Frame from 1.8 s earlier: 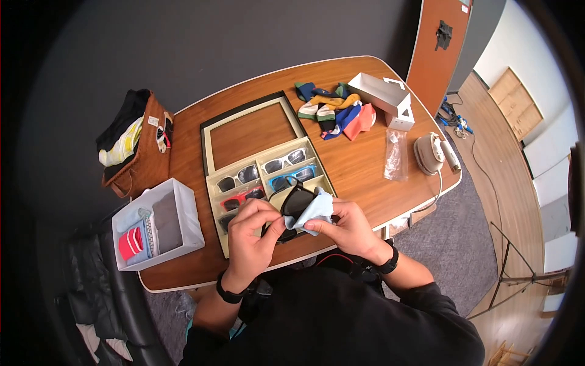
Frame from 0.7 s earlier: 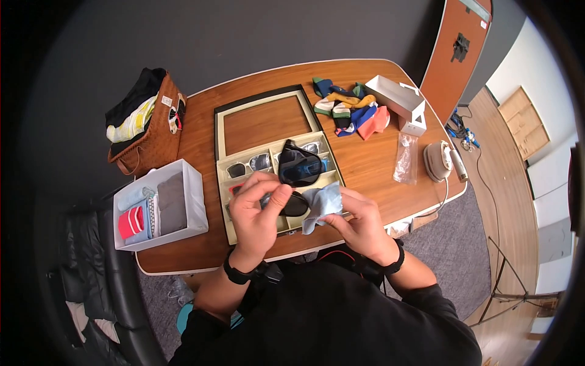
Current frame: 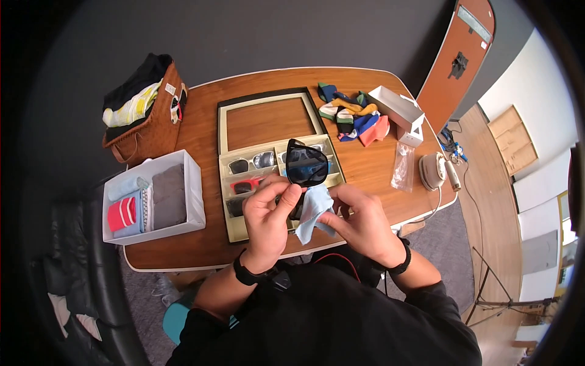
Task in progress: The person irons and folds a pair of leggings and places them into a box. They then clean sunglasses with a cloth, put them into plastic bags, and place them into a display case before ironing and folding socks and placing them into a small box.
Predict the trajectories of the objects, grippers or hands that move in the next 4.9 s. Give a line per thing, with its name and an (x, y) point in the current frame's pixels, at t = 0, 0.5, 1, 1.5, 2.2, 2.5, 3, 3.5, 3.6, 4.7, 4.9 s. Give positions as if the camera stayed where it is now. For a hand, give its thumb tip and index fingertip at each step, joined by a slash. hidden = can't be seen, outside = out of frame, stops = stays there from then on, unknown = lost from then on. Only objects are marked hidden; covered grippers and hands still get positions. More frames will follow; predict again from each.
black sunglasses: (304, 178) (272, 192) (245, 204) (260, 200) (331, 179) (354, 178) (340, 175) (331, 185) (341, 192) (340, 208) (340, 210)
light blue cleaning cloth: (314, 211) (278, 213) (258, 229) (274, 220) (337, 202) (353, 197) (348, 201) (372, 165) (368, 169) (376, 169) (376, 169)
left hand: (299, 187)/(299, 192) (262, 205)/(268, 204) (238, 217)/(244, 212) (256, 212)/(261, 205) (331, 188)/(333, 187) (350, 184)/(350, 185) (338, 184)/(339, 186) (323, 191)/(325, 183) (331, 200)/(341, 191) (337, 213)/(344, 204) (338, 215)/(344, 205)
right hand: (318, 217)/(327, 200) (269, 220)/(276, 211) (256, 237)/(258, 229) (269, 229)/(268, 219) (336, 209)/(338, 202) (344, 199)/(349, 192) (347, 206)/(343, 197) (376, 177)/(374, 172) (379, 174)/(378, 164) (367, 186)/(360, 174) (357, 197)/(349, 183)

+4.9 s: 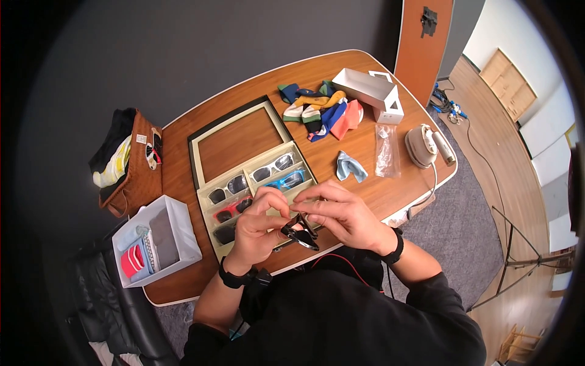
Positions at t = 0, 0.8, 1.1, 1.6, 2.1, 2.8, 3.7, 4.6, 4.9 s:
black sunglasses: (296, 232) (297, 206) (302, 202) (291, 209) (286, 228) (339, 228) (295, 227) (294, 212) (297, 207)
clear plastic bag: (388, 151) (388, 151) (388, 151) (388, 151) (387, 151) (363, 172) (332, 184) (321, 169) (314, 169)
left hand: (298, 236)/(300, 225) (302, 224)/(298, 194) (303, 212)/(304, 195) (286, 226)/(281, 214) (282, 243)/(276, 229) (335, 245)/(326, 230) (296, 242)/(284, 236) (298, 226)/(287, 224) (298, 221)/(289, 216)
right hand: (312, 214)/(298, 203) (324, 218)/(315, 204) (327, 218)/(324, 207) (378, 181)/(378, 168) (391, 180)/(392, 178) (361, 187)/(362, 184) (316, 207)/(317, 204) (312, 210)/(315, 207) (311, 214)/(310, 208)

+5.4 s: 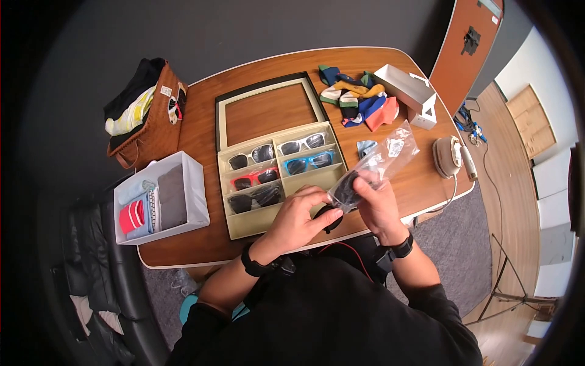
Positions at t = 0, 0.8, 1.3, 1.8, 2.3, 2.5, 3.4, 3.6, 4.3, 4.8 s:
black sunglasses: (340, 198) (349, 196) (354, 176) (349, 181) (319, 207) (313, 198) (311, 172) (314, 171) (317, 174) (315, 183)
clear plastic bag: (375, 167) (382, 162) (361, 167) (349, 179) (316, 216) (313, 202) (313, 166) (316, 167) (319, 170) (315, 181)
left hand: (338, 213)/(331, 204) (322, 228)/(317, 215) (323, 215)/(316, 208) (309, 216)/(304, 204) (297, 213)/(298, 199) (287, 208)/(288, 192) (291, 180)/(293, 167) (294, 179)/(296, 166) (299, 181)/(301, 171) (292, 178)/(293, 177)
right hand: (358, 180)/(347, 170) (364, 170)/(359, 161) (337, 193)/(330, 186) (334, 206)/(336, 196) (348, 202)/(338, 181) (355, 188)/(347, 168) (341, 155)/(338, 154) (343, 157)/(338, 153) (351, 155)/(349, 153) (343, 166)/(342, 164)

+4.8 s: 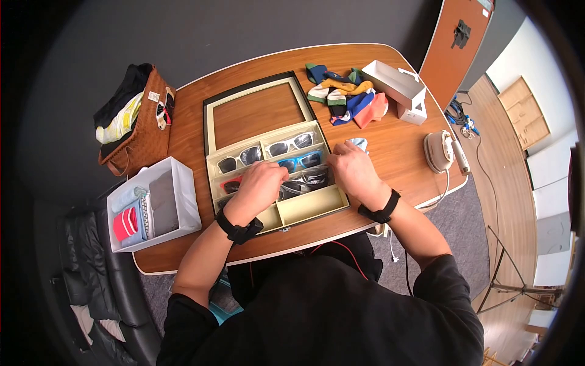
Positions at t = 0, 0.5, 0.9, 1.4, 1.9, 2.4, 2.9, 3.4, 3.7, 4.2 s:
black sunglasses: (304, 183) (305, 184) (304, 184) (304, 184) (304, 184) (304, 184) (260, 107) (243, 87) (251, 94) (291, 122)
clear plastic bag: (304, 181) (305, 183) (305, 184) (305, 184) (305, 184) (305, 184) (261, 108) (244, 87) (252, 95) (292, 122)
black sunglasses display case: (271, 171) (271, 171) (272, 172) (271, 171) (271, 184) (269, 179) (232, 106) (220, 87) (226, 93) (260, 118)
white fabric box of folded clothes: (154, 206) (154, 206) (154, 206) (154, 206) (154, 206) (154, 206) (154, 206) (154, 211) (172, 215) (185, 225)
left hand: (281, 180)/(282, 178) (284, 192)/(290, 187) (208, 109)/(198, 115) (191, 87)/(198, 113) (170, 200)/(188, 179) (246, 238)/(230, 211) (184, 244)/(155, 223) (168, 241)/(166, 239) (190, 252)/(189, 246) (191, 266)/(189, 263)
right hand: (332, 165)/(331, 163) (332, 177)/(329, 174) (303, 92)/(313, 103) (304, 58)/(298, 81) (342, 121)/(324, 117) (323, 218)/(333, 164) (276, 131)/(274, 93) (254, 106)/(256, 73) (264, 116)/(264, 82) (310, 151)/(309, 111)

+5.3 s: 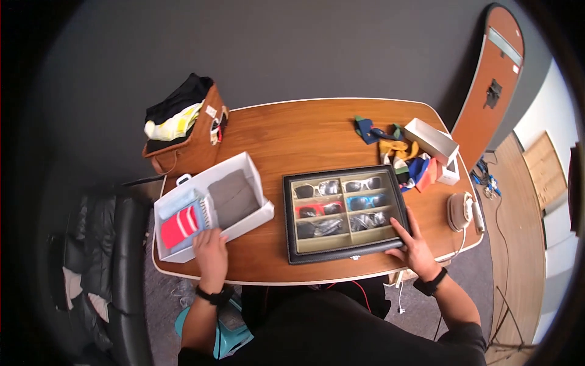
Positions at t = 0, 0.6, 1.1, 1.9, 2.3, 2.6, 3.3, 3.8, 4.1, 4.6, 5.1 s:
black sunglasses: (369, 221) (384, 234) (383, 235) (325, 187) (290, 161) (280, 155) stops
light blue cleaning cloth: (389, 213) (389, 213) (389, 213) (389, 213) (389, 213) (389, 213) (410, 222) (407, 188) (407, 188) (335, 177) (240, 193)
clear plastic bag: (369, 221) (384, 234) (384, 235) (325, 187) (290, 161) (280, 155) stops
black sunglasses display case: (346, 213) (358, 229) (359, 230) (302, 179) (272, 156) (263, 151) stops
white fabric box of folded clothes: (211, 208) (275, 162) (276, 110) (276, 99) stops
yellow sock with green cuff: (391, 147) (391, 147) (391, 147) (391, 147) (391, 147) (391, 147) (391, 147) (392, 141) (382, 133) (377, 132) (362, 133)
yellow sock with green cuff: (408, 153) (408, 153) (408, 153) (408, 153) (408, 153) (408, 153) (408, 153) (402, 150) (389, 142) (378, 141) (366, 139)
left hand: (225, 236)/(220, 236) (295, 183)/(290, 182) (288, 120)/(285, 118) (199, 138)/(191, 140) (196, 141)/(191, 142) (196, 141)/(192, 140) (365, 195)/(370, 166) (388, 161)/(389, 156) (381, 166)/(382, 154) (323, 182)/(326, 178) (242, 209)/(239, 186)
right hand: (388, 253)/(393, 219) (404, 267)/(407, 232) (403, 272)/(407, 235) (342, 219)/(345, 178) (301, 188)/(307, 152) (288, 183)/(297, 145) (416, 235)/(415, 224) (430, 178)/(436, 171) (419, 186)/(422, 179) (408, 162)/(408, 155) (371, 143)/(371, 138)

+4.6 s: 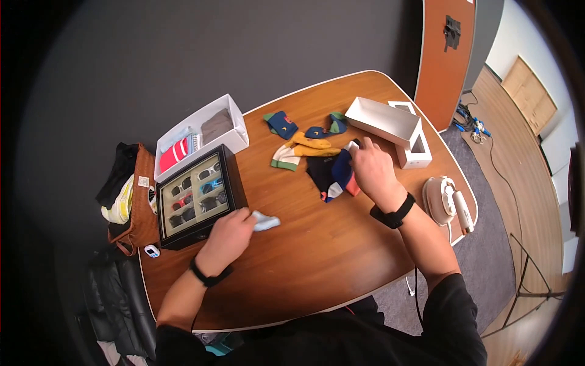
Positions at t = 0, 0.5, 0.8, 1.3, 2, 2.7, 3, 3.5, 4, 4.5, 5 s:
light blue cleaning cloth: (263, 221) (191, 255) (188, 259) (188, 259) (188, 259) (188, 259) (188, 259) (188, 259) (188, 259) (189, 262) (165, 281)
yellow sock with green cuff: (303, 142) (291, 147) (275, 124) (290, 329) (251, 272) (281, 283) stops
yellow sock with green cuff: (309, 152) (296, 153) (279, 123) (310, 334) (315, 240) (309, 238) stops
navy patterned sock: (281, 124) (281, 124) (281, 124) (281, 124) (281, 124) (281, 124) (274, 122) (250, 264) (258, 261) (253, 260) (253, 260)
small white cardboard box: (383, 122) (383, 122) (383, 122) (383, 122) (383, 122) (383, 122) (383, 122) (383, 122) (380, 119) (353, 109) (208, 279)
left hand: (252, 230)/(253, 226) (197, 271)/(184, 253) (214, 262)/(199, 244) (288, 325)/(294, 301) (240, 280)/(239, 264) (287, 326)/(287, 294) (282, 321)/(284, 294) (256, 283)/(241, 265) (254, 262)/(243, 246) (187, 270)/(183, 264) (199, 293)/(196, 278)
right hand: (355, 164)/(353, 155) (306, 152)/(306, 144) (292, 112)/(295, 110) (290, 317)/(288, 313) (324, 229)/(334, 224) (302, 135)/(300, 127) (278, 130)/(280, 128) (261, 263)/(256, 253) (393, 142)/(395, 108) (369, 177)/(386, 171) (222, 313)/(226, 296)

